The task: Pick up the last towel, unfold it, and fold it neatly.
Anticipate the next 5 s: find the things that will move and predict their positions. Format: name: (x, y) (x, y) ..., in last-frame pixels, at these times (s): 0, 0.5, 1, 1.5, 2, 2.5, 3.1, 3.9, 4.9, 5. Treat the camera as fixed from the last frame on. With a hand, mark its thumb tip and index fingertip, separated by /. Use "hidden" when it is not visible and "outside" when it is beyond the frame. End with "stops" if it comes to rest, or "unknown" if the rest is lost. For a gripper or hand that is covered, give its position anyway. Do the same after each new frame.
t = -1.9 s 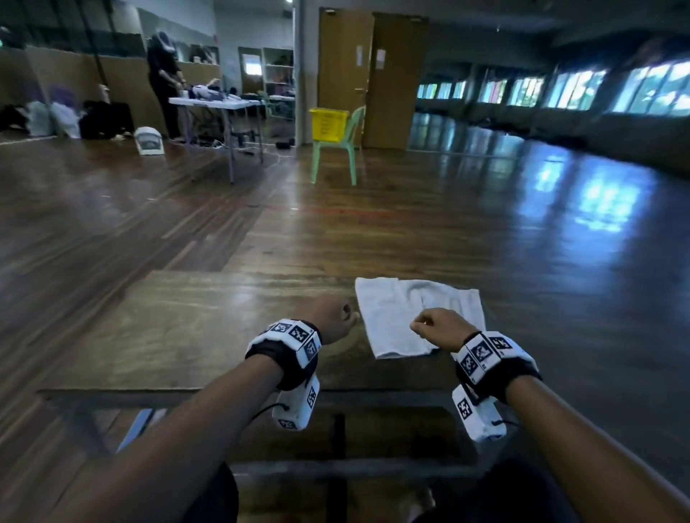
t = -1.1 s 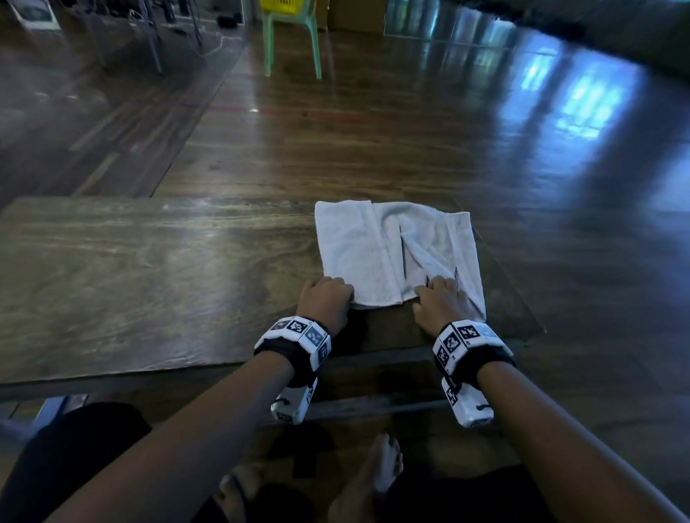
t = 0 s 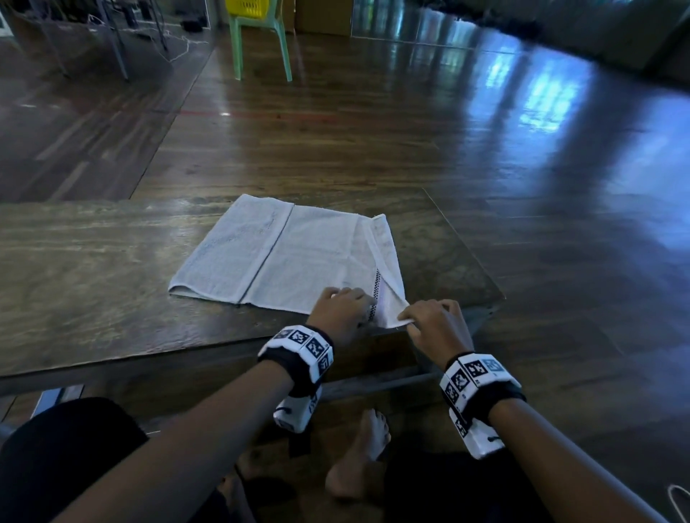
white towel with checkered stripe: (302, 257) (297, 261) (272, 272) (283, 296) (233, 300) (182, 259) outside (217, 136) (251, 290) (251, 285)
left hand: (375, 320)/(377, 300) (353, 316)/(353, 316) (316, 315)/(311, 306) (261, 282)/(262, 286) (163, 217)/(157, 222) outside unknown
right hand: (408, 320)/(400, 313) (388, 332)/(385, 318) (335, 319)/(348, 324) (388, 334)/(389, 322) (436, 258)/(442, 261) (230, 78)/(251, 80) unknown

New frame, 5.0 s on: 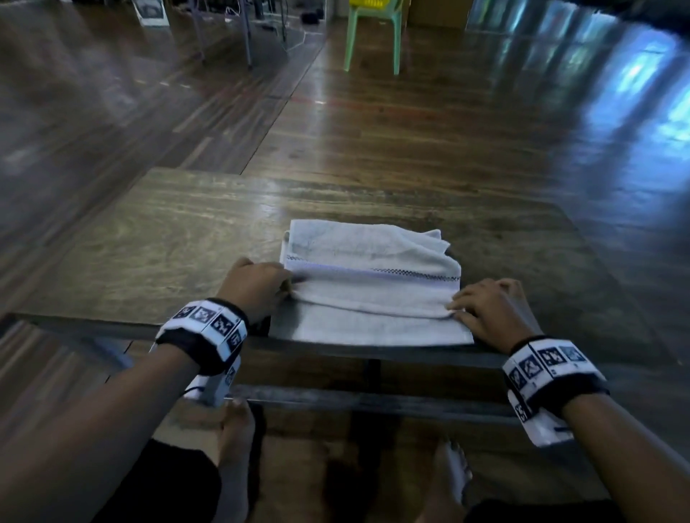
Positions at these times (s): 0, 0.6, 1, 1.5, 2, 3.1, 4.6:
white towel with checkered stripe: (370, 284) (371, 272) (372, 274) (370, 276) (369, 279) (412, 338) (360, 312)
left hand: (285, 286)/(287, 288) (281, 269)/(284, 269) (283, 306)/(286, 305) (285, 328)/(290, 306) (280, 320)/(282, 318) (194, 228)/(213, 215) (260, 324)/(264, 319)
right hand: (453, 315)/(448, 310) (465, 290)/(457, 284) (468, 321)/(457, 314) (462, 330)/(453, 311) (467, 337)/(457, 326) (633, 318)/(661, 313) (451, 347)/(448, 335)

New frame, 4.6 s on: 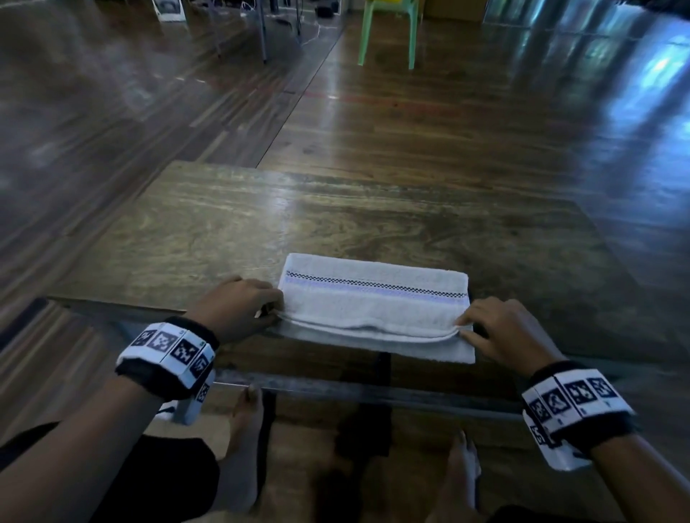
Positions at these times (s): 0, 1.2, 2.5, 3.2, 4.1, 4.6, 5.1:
white towel with checkered stripe: (374, 304) (380, 280) (377, 317) (381, 312) (381, 313) (379, 305) (338, 299)
left hand: (277, 313)/(281, 308) (284, 296)/(287, 295) (290, 264)/(288, 270) (357, 277)/(368, 271) (327, 264)/(332, 257) (372, 295)/(366, 266) (317, 261)/(302, 230)
right hand: (463, 340)/(460, 329) (476, 321)/(470, 308) (470, 286)/(464, 296) (401, 276)/(396, 266) (437, 289)/(435, 280) (405, 295)/(411, 271) (430, 298)/(424, 280)

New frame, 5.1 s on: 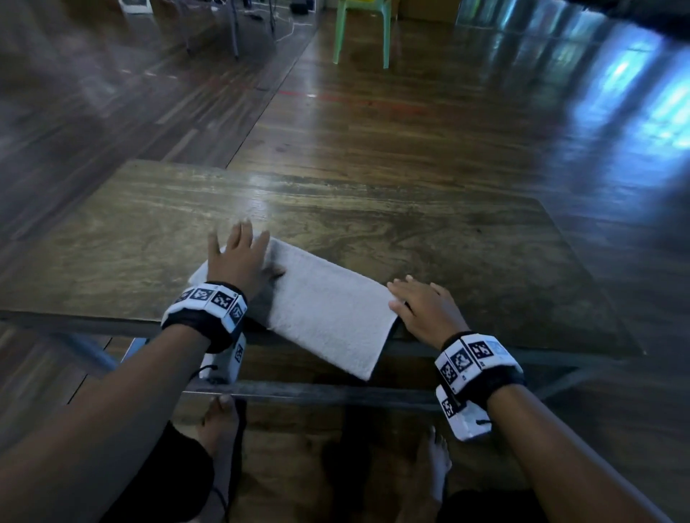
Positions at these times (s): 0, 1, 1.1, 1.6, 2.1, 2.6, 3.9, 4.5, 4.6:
white towel with checkered stripe: (302, 302) (306, 296) (306, 296) (310, 285) (275, 287) (265, 284) (367, 317) (377, 312) (376, 313)
left hand: (280, 263)/(264, 231) (385, 374)/(390, 337) (386, 371)/(390, 338) (376, 325)/(369, 319) (265, 301)/(262, 307) (205, 280)/(210, 289) (333, 264)/(332, 267) stops
right hand: (394, 297)/(389, 280) (393, 284)/(401, 281) (395, 284)/(403, 283) (393, 256)/(392, 251) (332, 247)/(320, 233) (257, 229)/(259, 234) (401, 290)/(403, 280) (409, 273)/(409, 266) (407, 274)/(408, 266)

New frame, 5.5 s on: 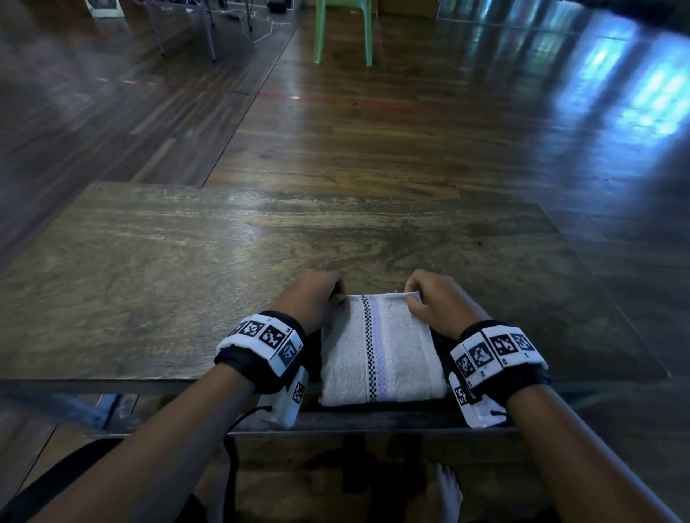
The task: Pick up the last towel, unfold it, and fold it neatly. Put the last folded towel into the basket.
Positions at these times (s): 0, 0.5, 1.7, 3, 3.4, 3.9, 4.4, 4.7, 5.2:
white towel with checkered stripe: (381, 348) (380, 346) (377, 343) (398, 387) (390, 402) hidden hidden hidden outside
left hand: (336, 294)/(339, 297) (336, 294)/(337, 298) (352, 326)/(334, 291) (351, 369)/(351, 361) (297, 370)/(309, 359) unknown
right hand: (410, 296)/(410, 296) (411, 292)/(411, 294) (402, 318)/(412, 287) (448, 387)/(439, 377) (511, 380)/(470, 367) unknown

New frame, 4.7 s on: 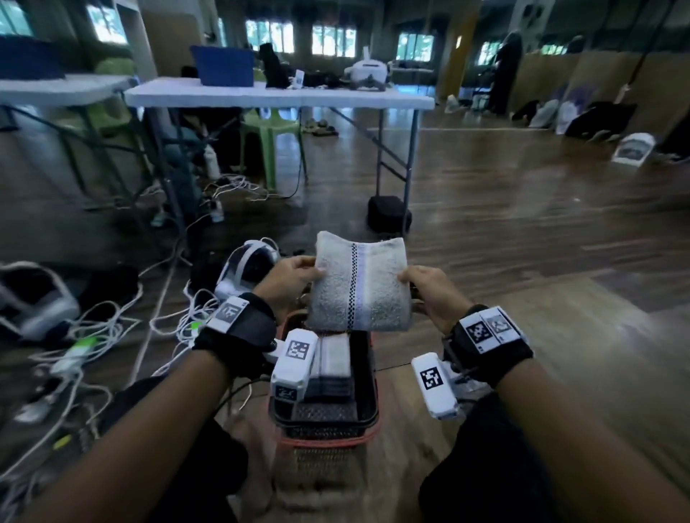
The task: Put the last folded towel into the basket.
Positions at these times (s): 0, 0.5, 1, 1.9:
white towel with checkered stripe: (360, 284) (327, 372) (325, 346) (324, 349)
left hand: (325, 271)/(329, 264) (303, 371)/(308, 372) (303, 343)/(309, 342) (315, 342)/(309, 331)
right hand: (399, 278)/(395, 279) (349, 366)/(349, 369) (344, 343)/(342, 349) (331, 345)/(337, 328)

